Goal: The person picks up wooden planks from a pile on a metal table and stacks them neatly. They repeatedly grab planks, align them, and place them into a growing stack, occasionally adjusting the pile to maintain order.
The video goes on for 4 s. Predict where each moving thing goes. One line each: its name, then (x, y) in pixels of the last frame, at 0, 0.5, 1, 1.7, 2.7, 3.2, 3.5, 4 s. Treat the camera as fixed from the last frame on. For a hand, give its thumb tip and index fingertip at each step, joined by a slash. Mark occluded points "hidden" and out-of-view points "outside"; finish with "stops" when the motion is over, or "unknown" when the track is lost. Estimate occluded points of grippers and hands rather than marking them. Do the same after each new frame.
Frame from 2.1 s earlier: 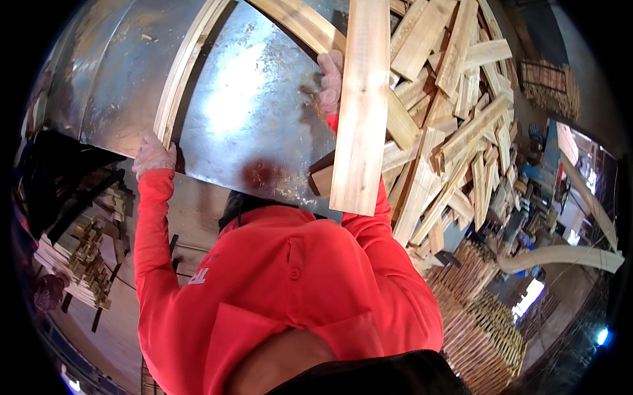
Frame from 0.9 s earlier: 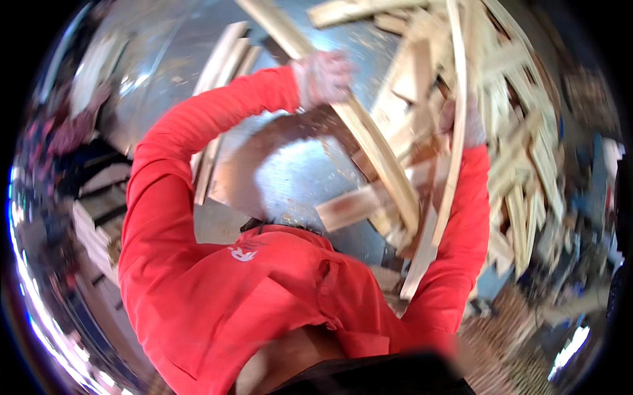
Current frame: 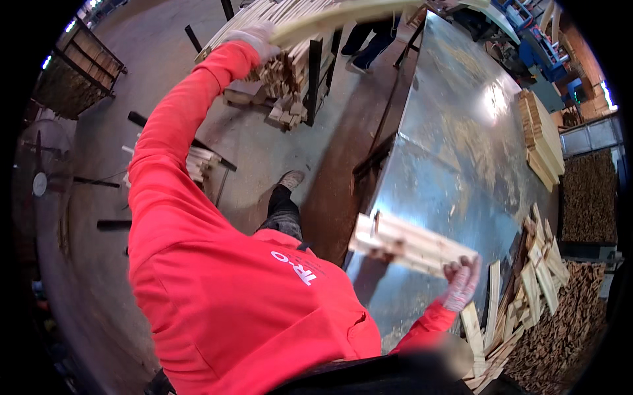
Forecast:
small bundle of pale planks: (413, 245) (424, 233) (434, 222) (437, 255) (426, 245) (442, 233) (443, 222) (465, 170)
wide pale wooden plank: (331, 17) (264, 8) hidden hidden hidden hidden hidden hidden
long yellowish knotted plank: (326, 22) (260, 9) hidden hidden hidden hidden hidden hidden
pair of light wooden planks: hidden hidden hidden (429, 364) (413, 309) (438, 240) (442, 229) hidden
left hand: (280, 48)/(271, 36) (260, 22)/(251, 22) (282, 13)/(281, 10) (382, 249)/(415, 223) (390, 235)/(418, 217) (394, 226)/(408, 204) (418, 207)/(411, 196) (417, 145)/(431, 130)
right hand: (466, 271)/(478, 259) (357, 160)/(366, 160) (398, 226)/(420, 249) (396, 256)/(395, 249) (417, 307)/(409, 307) (411, 242)/(403, 238) (416, 221)/(419, 224) (401, 288)/(411, 294)

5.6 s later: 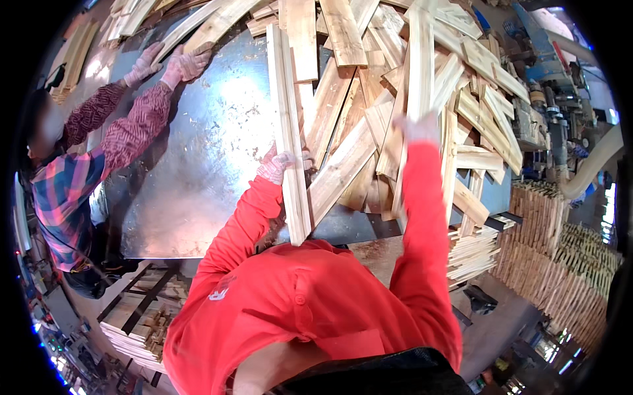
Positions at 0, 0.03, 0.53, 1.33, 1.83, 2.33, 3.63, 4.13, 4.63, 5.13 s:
thick bundle of pale planks: (289, 133) (287, 134) (269, 129) (265, 169) (286, 172) (305, 179) (272, 181) (234, 173) (206, 153) (192, 169)
pale wooden plank: (419, 84) (416, 92) (245, 164) (274, 165) hidden hidden hidden hidden hidden hidden
brown-streaked wooden plank: hidden hidden hidden (375, 139) (288, 177) (307, 184) (233, 186) hidden hidden hidden
whitish wooden plank: hidden hidden hidden hidden hidden (421, 157) (299, 184) hidden hidden hidden
whitish wooden plank: hidden hidden hidden hidden hidden hidden (308, 144) (257, 160) (220, 150) hidden
left hand: (287, 155)/(301, 141) (288, 156)/(301, 142) (271, 147)/(278, 143) (266, 171)/(275, 165) (281, 181)/(286, 175) (311, 191)/(311, 183) (290, 196)/(301, 189) (257, 191)/(222, 179) (213, 193)/(179, 188) (202, 203)/(188, 188)
right hand: (402, 119)/(436, 110) (396, 132)/(433, 121) (293, 220)/(305, 171) (355, 188)/(385, 155) (387, 49)/(432, 59) (396, 236)/(421, 204) (328, 191)/(330, 136) (257, 186)/(255, 134) (217, 176)/(229, 157) (196, 196)/(211, 157)

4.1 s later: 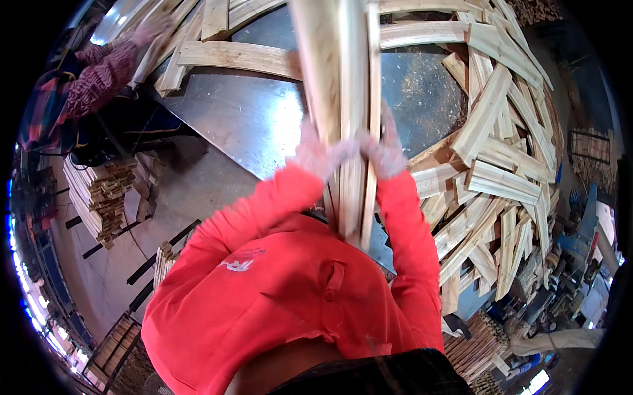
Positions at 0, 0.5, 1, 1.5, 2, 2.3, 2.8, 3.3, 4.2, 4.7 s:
thick bundle of pale planks: (344, 109) (314, 77) (293, 79) (280, 91) (295, 93) (302, 91) (304, 89) (300, 96) (298, 73) (303, 92)
whitish wooden plank: (373, 118) (326, 83) hidden hidden hidden hidden hidden hidden hidden hidden
wide pale plank with dark knots: hidden hidden hidden (256, 86) (231, 83) (239, 83) (240, 89) (240, 89) (245, 86) (194, 140)
left hand: (360, 140)/(326, 104) (291, 108)/(263, 78) (270, 108)/(266, 86) (247, 119)/(246, 113) (218, 139)/(221, 130) (229, 130)/(232, 118) (297, 151)/(273, 124) (283, 128)/(271, 102) (241, 120)/(218, 110) (184, 161)/(196, 156)
right hand: (354, 136)/(380, 100) (303, 100)/(320, 96) (272, 97)/(310, 82) (258, 112)/(311, 87) (289, 107)/(317, 77) (284, 109)/(329, 83) (304, 116)/(333, 103) (309, 105)/(312, 101) (272, 112)/(315, 80) (327, 110)/(333, 110)

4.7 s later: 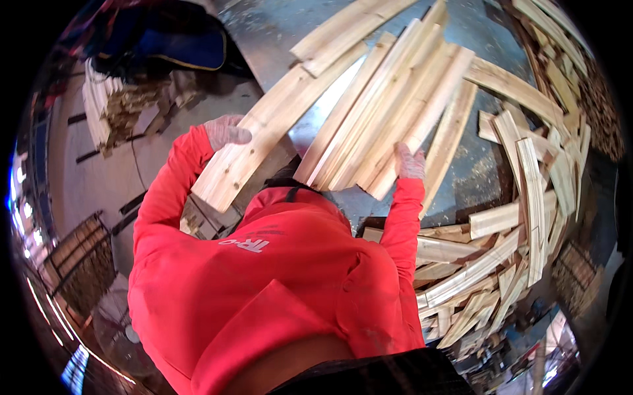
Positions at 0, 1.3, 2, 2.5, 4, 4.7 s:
thick bundle of pale planks: (386, 109) (392, 74) (392, 74) (392, 74) (392, 74) (400, 100)
wide pale plank with dark knots: (269, 120) (257, 112) (84, 134) (107, 97) hidden hidden
light wooden plank: (351, 27) (351, 27) (351, 27) hidden hidden (350, 10)
left hand: (249, 138)/(259, 131) (277, 203)/(289, 172) (85, 142)/(84, 138) (109, 102)/(105, 109) (94, 83)/(91, 84) (318, 57)/(307, 25)
right hand: (401, 143)/(404, 142) (279, 227)/(301, 193) (154, 143)/(147, 134) (161, 122)/(161, 114) (168, 118)/(176, 107) (350, 169)/(389, 168)

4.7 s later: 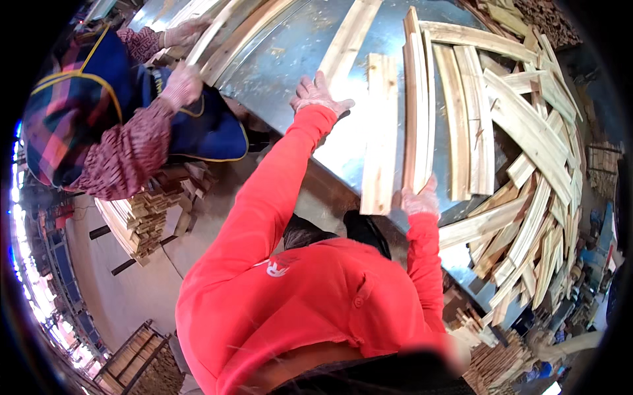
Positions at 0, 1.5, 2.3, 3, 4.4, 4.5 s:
thick bundle of pale planks: (417, 109) (416, 117) (403, 112) (370, 37) stops
short pale wooden plank: (380, 133) (380, 130) (353, 115) (344, 95) hidden hidden
broad tan wooden plank: hidden (442, 151) (426, 152) (416, 143) (430, 132) (426, 135)
left hand: (338, 97)/(316, 71) (385, 148)/(356, 123) (349, 135)/(348, 118) (336, 116)/(329, 104) (356, 124)/(336, 101) (379, 124)/(359, 101)
right hand: (404, 187)/(434, 171) (444, 155)/(441, 154) (439, 153)/(417, 159) (416, 144)/(430, 143) (431, 159)/(435, 137) (428, 165)/(432, 143)

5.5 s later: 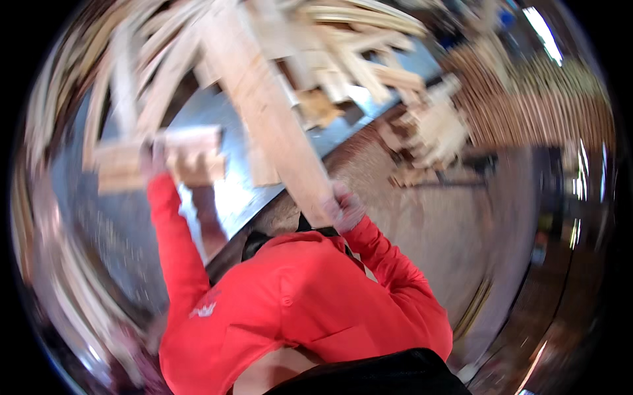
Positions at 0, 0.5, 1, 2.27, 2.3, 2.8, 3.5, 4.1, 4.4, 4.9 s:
broad tan wooden plank: (269, 118) (451, 127) hidden hidden hidden hidden hidden hidden hidden hidden
stack of wide grained planks: (160, 158) (196, 141) hidden (178, 201) (181, 203) (169, 246) (151, 211) (144, 196) (155, 195) (146, 177)
few narrow pale planks: hidden hidden hidden (173, 155) (173, 155) (161, 146) (143, 152) (138, 187) (152, 186) (145, 171)
left hand: (158, 142)/(153, 138) (211, 116)/(198, 122) (210, 113)/(201, 113) (223, 214)/(224, 207) (223, 213)/(224, 207) (212, 260)/(217, 250) (213, 232)/(196, 246) (219, 207)/(198, 226) (180, 236)/(185, 207) (188, 207)/(201, 193)
right hand: (331, 198)/(327, 188) (444, 141)/(444, 146) (448, 118)/(450, 118) (196, 193)/(191, 177) (203, 195)/(194, 174) (216, 146)/(203, 132) (198, 162)/(193, 138) (176, 216)/(163, 177) (168, 183)/(171, 190) (178, 201)/(172, 173)

